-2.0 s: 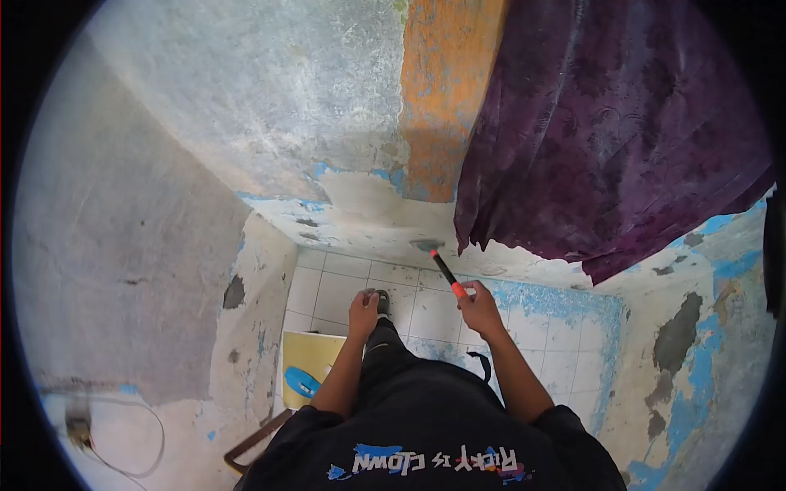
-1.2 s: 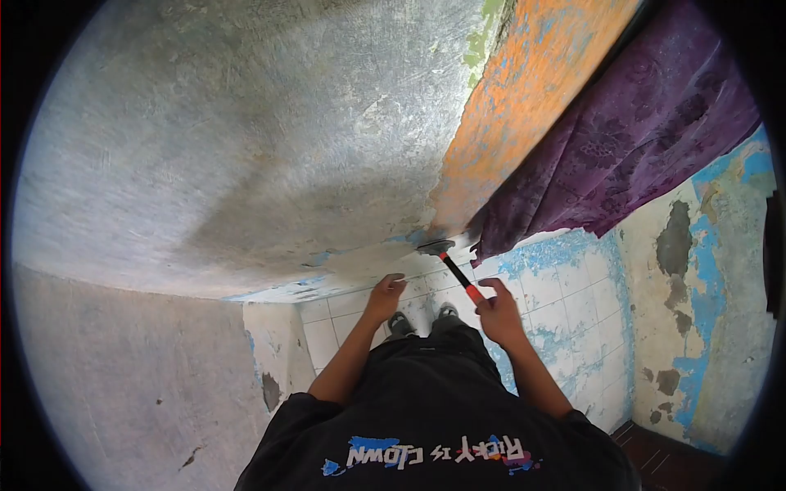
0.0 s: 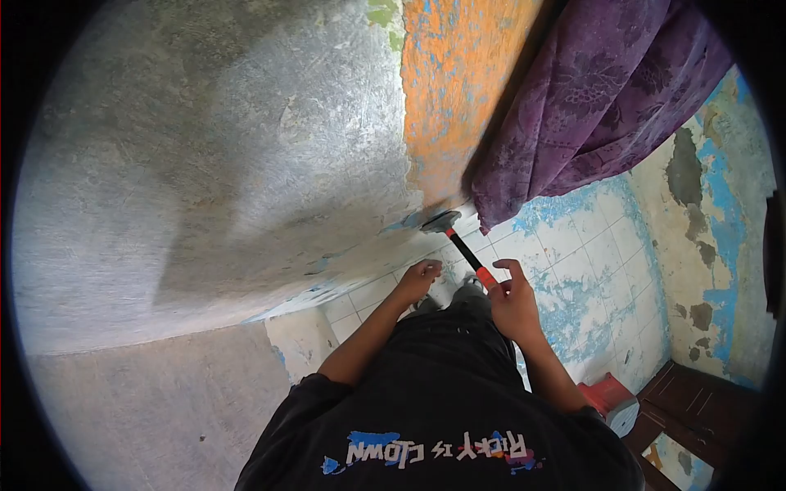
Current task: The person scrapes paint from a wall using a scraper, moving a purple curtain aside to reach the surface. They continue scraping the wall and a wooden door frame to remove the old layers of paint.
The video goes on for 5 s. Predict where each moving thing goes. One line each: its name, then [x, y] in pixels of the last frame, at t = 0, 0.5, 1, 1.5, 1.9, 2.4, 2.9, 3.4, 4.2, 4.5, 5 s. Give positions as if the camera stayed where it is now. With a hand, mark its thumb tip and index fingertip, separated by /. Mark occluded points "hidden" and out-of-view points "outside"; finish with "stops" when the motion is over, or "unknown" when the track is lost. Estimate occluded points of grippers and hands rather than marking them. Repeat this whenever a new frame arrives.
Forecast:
paint scraper with orange and black handle: [464, 250] [459, 255] [455, 257] [460, 253] [466, 250] [466, 252] [493, 242] [514, 228] [496, 236] [483, 242] [477, 245]
left hand: [438, 266]/[441, 267] [457, 242]/[464, 251] [457, 246]/[460, 253] [466, 250]/[464, 257] [472, 251]/[470, 254] [472, 253]/[470, 259] [498, 242]/[491, 245] [522, 226]/[514, 232] [498, 229]/[496, 236] [487, 234]/[488, 241] [477, 241]/[480, 252]
right hand: [496, 286]/[499, 268] [483, 284]/[485, 266] [475, 286]/[475, 273] [482, 281]/[481, 268] [487, 284]/[486, 266] [487, 284]/[487, 268] [520, 273]/[519, 251] [545, 247]/[542, 227] [525, 252]/[520, 237] [510, 257]/[505, 247] [509, 265]/[503, 254]

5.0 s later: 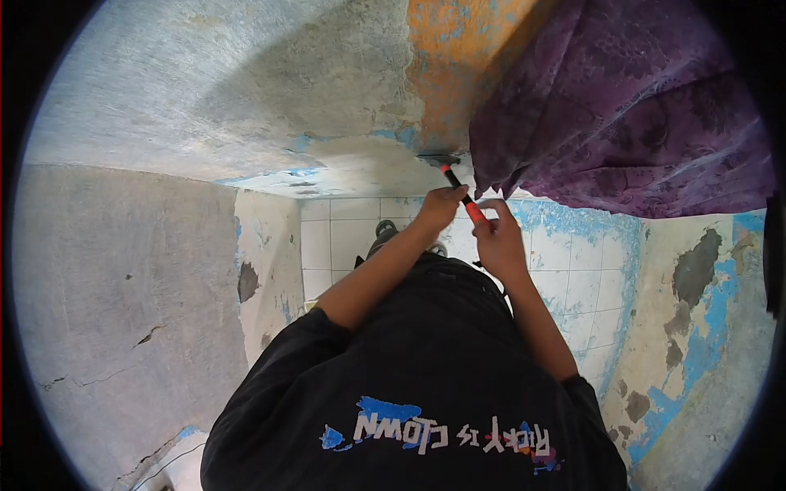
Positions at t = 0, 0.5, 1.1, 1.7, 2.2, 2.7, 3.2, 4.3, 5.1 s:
paint scraper with orange and black handle: [459, 189] [468, 194] [461, 197] [453, 198] [453, 194] [456, 190] [461, 190] [431, 193] [422, 190]
left hand: [462, 188]/[461, 201] [471, 193]/[467, 206] [464, 192]/[460, 208] [463, 196]/[461, 210] [463, 202]/[459, 209] [464, 202]/[459, 205] [465, 206]/[464, 206] [363, 149]/[368, 125] [344, 153]/[351, 127]
right hand: [480, 221]/[480, 208] [489, 234]/[492, 217] [479, 228]/[483, 213] [472, 228]/[476, 213] [471, 225]/[477, 223] [474, 228]/[478, 226] [476, 227]/[482, 224] [431, 225]/[438, 218] [414, 231]/[430, 213]

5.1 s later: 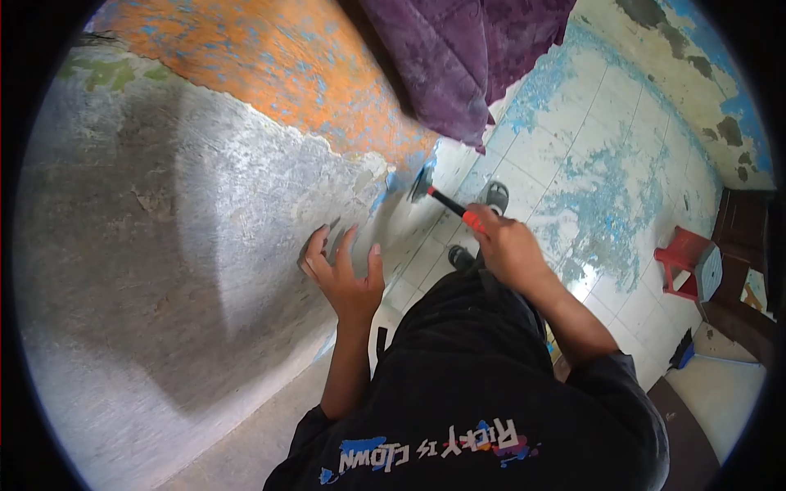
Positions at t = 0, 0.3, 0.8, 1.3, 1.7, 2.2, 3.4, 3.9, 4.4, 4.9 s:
paint scraper with orange and black handle: [450, 204] [467, 207] [463, 196] [469, 176] [467, 178] [467, 182] [463, 195] stops
left hand: [372, 251]/[353, 230] [374, 248]/[356, 230] [380, 245]/[363, 228] [381, 245]/[363, 227] [389, 239]/[370, 219] [392, 240]/[374, 220] [396, 241]/[379, 220] [398, 243]/[379, 222] [405, 245]/[387, 223] [415, 240]/[397, 218]
right hand: [481, 236]/[475, 210] [491, 231]/[490, 214] [499, 218]/[500, 208] [500, 197]/[499, 189] [493, 199]/[494, 197] [489, 199]/[490, 197] [491, 231]/[488, 204] [505, 229]/[501, 200] [491, 232]/[488, 206] [488, 227]/[486, 206]

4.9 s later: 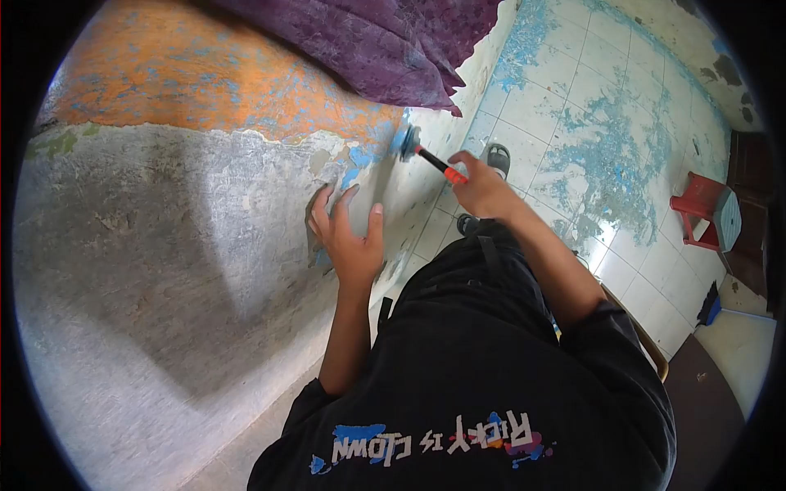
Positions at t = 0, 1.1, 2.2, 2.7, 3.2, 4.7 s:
paint scraper with orange and black handle: [434, 161] [433, 162] [447, 164] [460, 163] [461, 159] [457, 167]
left hand: [377, 211]/[355, 192] [428, 174]/[440, 185] [430, 176]/[439, 184] [438, 169]/[450, 179] [443, 163]/[450, 167] [430, 179]/[437, 187]
right hand: [462, 185]/[458, 164] [462, 190]/[455, 169] [467, 196]/[467, 181] [479, 191]/[480, 181] [472, 187]/[475, 179] [467, 192]/[468, 182]

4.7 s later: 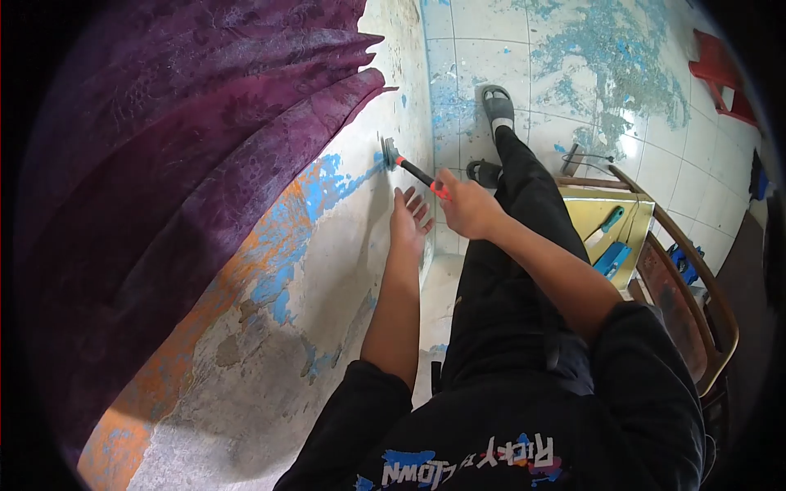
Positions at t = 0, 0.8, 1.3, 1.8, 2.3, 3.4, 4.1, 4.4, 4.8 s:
paint scraper with orange and black handle: [418, 173] [422, 172] [413, 191] [389, 250] [401, 235] [395, 227] [391, 225] [393, 243] [389, 227]
left hand: [397, 191]/[413, 189] [402, 194]/[413, 191] [399, 197]/[412, 193] [367, 218]/[393, 203] [366, 206]/[384, 190] [360, 196]/[377, 183] [356, 198]/[373, 182] [359, 220]/[372, 203] [355, 206]/[368, 188]
right hand: [448, 203]/[443, 186] [454, 206]/[453, 189] [465, 232]/[456, 199] [443, 314]/[440, 281] [439, 291]/[432, 283] [429, 271]/[432, 281] [425, 271]/[427, 274] [428, 285]/[430, 283] [428, 271]/[432, 270]

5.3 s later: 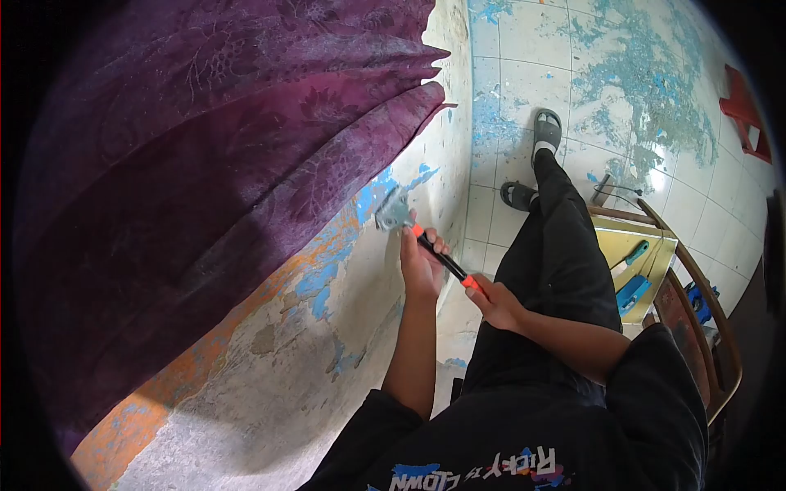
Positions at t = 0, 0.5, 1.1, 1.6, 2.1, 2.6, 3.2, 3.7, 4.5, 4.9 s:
paint scraper with orange and black handle: [435, 249] [437, 248] [427, 235] [424, 245] [421, 246] [421, 254] [423, 246] [423, 240] [427, 202] [425, 192]
left hand: [404, 228]/[416, 211] [405, 226]/[415, 209] [398, 211]/[409, 194] [398, 216]/[410, 200] [398, 222]/[409, 204] [395, 227]/[406, 207] [400, 223]/[413, 220] [399, 217]/[413, 216] [397, 176]/[414, 178] [398, 164]/[415, 167]
right hand: [469, 292]/[470, 287] [473, 285]/[474, 279] [462, 280]/[462, 278] [452, 293]/[450, 299] [452, 299]/[452, 301] [453, 306]/[453, 302] [455, 298]/[450, 303] [457, 294]/[453, 300] [462, 259]/[458, 268] [458, 248]/[451, 263]

